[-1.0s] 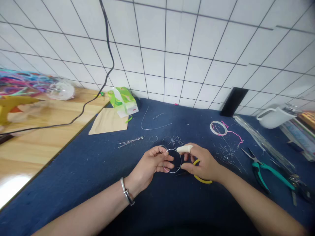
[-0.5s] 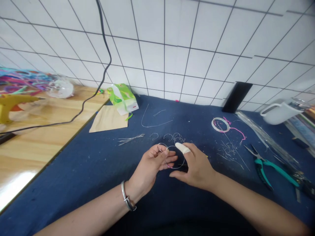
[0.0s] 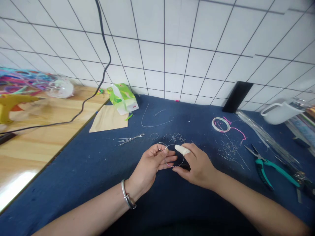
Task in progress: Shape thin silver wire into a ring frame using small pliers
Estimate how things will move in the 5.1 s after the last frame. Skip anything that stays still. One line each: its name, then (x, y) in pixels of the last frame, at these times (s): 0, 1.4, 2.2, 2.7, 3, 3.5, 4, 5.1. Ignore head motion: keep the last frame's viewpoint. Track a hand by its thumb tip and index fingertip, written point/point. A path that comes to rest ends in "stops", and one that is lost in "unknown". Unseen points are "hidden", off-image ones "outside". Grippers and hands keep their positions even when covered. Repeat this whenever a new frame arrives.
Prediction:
silver wire ring with pink beads: (174, 156) (172, 175) (175, 176) (174, 168) (175, 168) (176, 166) (175, 170) (175, 167)
left hand: (168, 149)/(168, 151) (176, 162)/(175, 164) (178, 164)/(178, 165) (175, 157)/(174, 161) (175, 158)/(174, 161) (175, 158)/(176, 157) (175, 160)/(175, 163) (175, 160)/(175, 165)
right hand: (177, 167)/(177, 148) (182, 172)/(179, 155) (182, 167)/(177, 165) (183, 163)/(179, 160) (183, 159)/(179, 159) (182, 163)/(179, 156) (184, 156)/(179, 154) (186, 152)/(183, 153)

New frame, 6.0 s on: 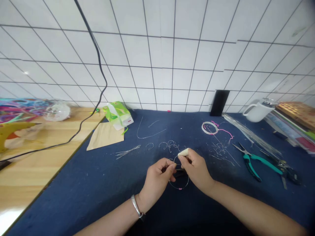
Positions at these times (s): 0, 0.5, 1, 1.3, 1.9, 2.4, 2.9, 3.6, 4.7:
silver wire ring with pink beads: (178, 174) (181, 178) (179, 180) (179, 180) (179, 179) (179, 180) (178, 180) (176, 184) (175, 183)
white finger cot: (184, 153) (186, 156) (187, 156) (186, 158) stops
left hand: (176, 164)/(175, 170) (177, 166)/(176, 171) (177, 166)/(176, 172) (176, 167)/(175, 173) (176, 167)/(175, 173) (176, 167)/(175, 172) (176, 168)/(175, 174) (176, 170)/(175, 175) (178, 171)/(178, 171)
right hand: (182, 157)/(181, 160) (185, 159)/(182, 161) (185, 161)/(183, 163) (185, 162)/(184, 165) (184, 163)/(184, 165) (184, 162)/(184, 164) (184, 164)/(184, 165) (184, 168)/(182, 164) (184, 170)/(182, 163)

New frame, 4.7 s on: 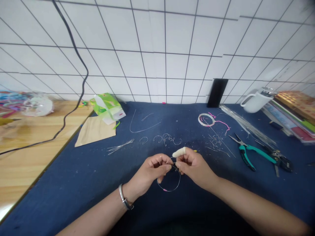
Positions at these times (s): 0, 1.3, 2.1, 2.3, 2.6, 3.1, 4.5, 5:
silver wire ring with pink beads: (169, 177) (167, 176) (173, 177) (173, 176) (177, 182) (182, 180) (177, 182) (176, 183)
white finger cot: (179, 152) (179, 154) (180, 157) (179, 160) (184, 166) (189, 166) (184, 165) (183, 165)
left hand: (171, 165)/(172, 165) (170, 164)/(170, 167) (172, 169)/(173, 173) (172, 170)/(173, 174) (175, 173)/(176, 173) (176, 173)/(178, 169) (176, 172)/(176, 176) (174, 169)/(174, 174)
right hand: (178, 163)/(176, 157) (176, 172)/(173, 157) (179, 168)/(177, 167) (178, 169)/(177, 170) (182, 171)/(179, 172) (186, 170)/(185, 175) (183, 169)/(180, 173) (182, 166)/(181, 172)

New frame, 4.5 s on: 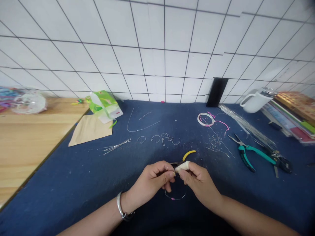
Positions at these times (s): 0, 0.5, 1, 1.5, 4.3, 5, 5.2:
silver wire ring with pink beads: (175, 184) (173, 185) (169, 190) (168, 200) (171, 179) (169, 191) (169, 191)
white finger cot: (183, 167) (182, 166) (184, 158) (178, 163) (219, 122) (222, 117) (222, 117)
left hand: (175, 174)/(174, 178) (172, 171)/(172, 175) (169, 174)/(168, 167) (174, 172)/(179, 173) (184, 185)/(180, 194) (164, 165)/(159, 175) (162, 162)/(159, 168)
right hand: (181, 170)/(179, 175) (181, 167)/(179, 174) (196, 157)/(180, 165) (188, 192)/(171, 170) (220, 125)/(217, 122) (231, 129)/(235, 137) (221, 156)/(232, 166)

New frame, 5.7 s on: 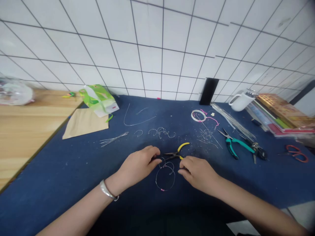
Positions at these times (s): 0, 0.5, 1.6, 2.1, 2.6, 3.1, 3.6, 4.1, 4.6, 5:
silver wire ring with pink beads: (165, 176) (165, 177) (164, 158) (164, 163) (166, 164) (162, 162) (162, 153) (158, 128) (160, 132) (157, 130)
left hand: (159, 160)/(161, 156) (160, 169)/(161, 166) (158, 152)/(162, 152) (162, 152)/(162, 156) (162, 153)/(162, 156) (162, 153)/(160, 157) (158, 145)/(158, 148) (152, 124)/(153, 127) (156, 126)/(156, 129) (155, 121)/(154, 126)
right hand: (181, 171)/(183, 169) (174, 177)/(175, 171) (169, 146)/(168, 151) (169, 148)/(168, 149) (169, 148)/(170, 151) (168, 149)/(170, 151) (167, 141)/(168, 143) (161, 119)/(162, 121) (162, 118)/(162, 121) (160, 123)/(160, 124)

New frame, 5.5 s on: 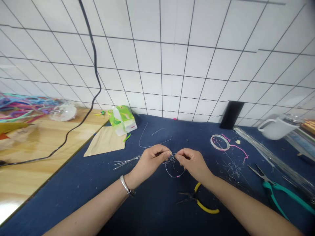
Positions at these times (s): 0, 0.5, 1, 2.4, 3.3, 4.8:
silver wire ring with pink beads: (175, 166) (176, 167) (173, 168) (169, 168) (170, 173) (169, 168)
left hand: (170, 153)/(172, 156) (170, 155)/(174, 158) (167, 156)/(167, 158) (162, 156)/(164, 158) (166, 157)/(166, 160) (161, 170)/(163, 168)
right hand: (178, 156)/(177, 159) (178, 156)/(176, 159) (175, 161)/(173, 163) (174, 163)/(174, 159) (172, 163)/(171, 161) (175, 158)/(176, 162)

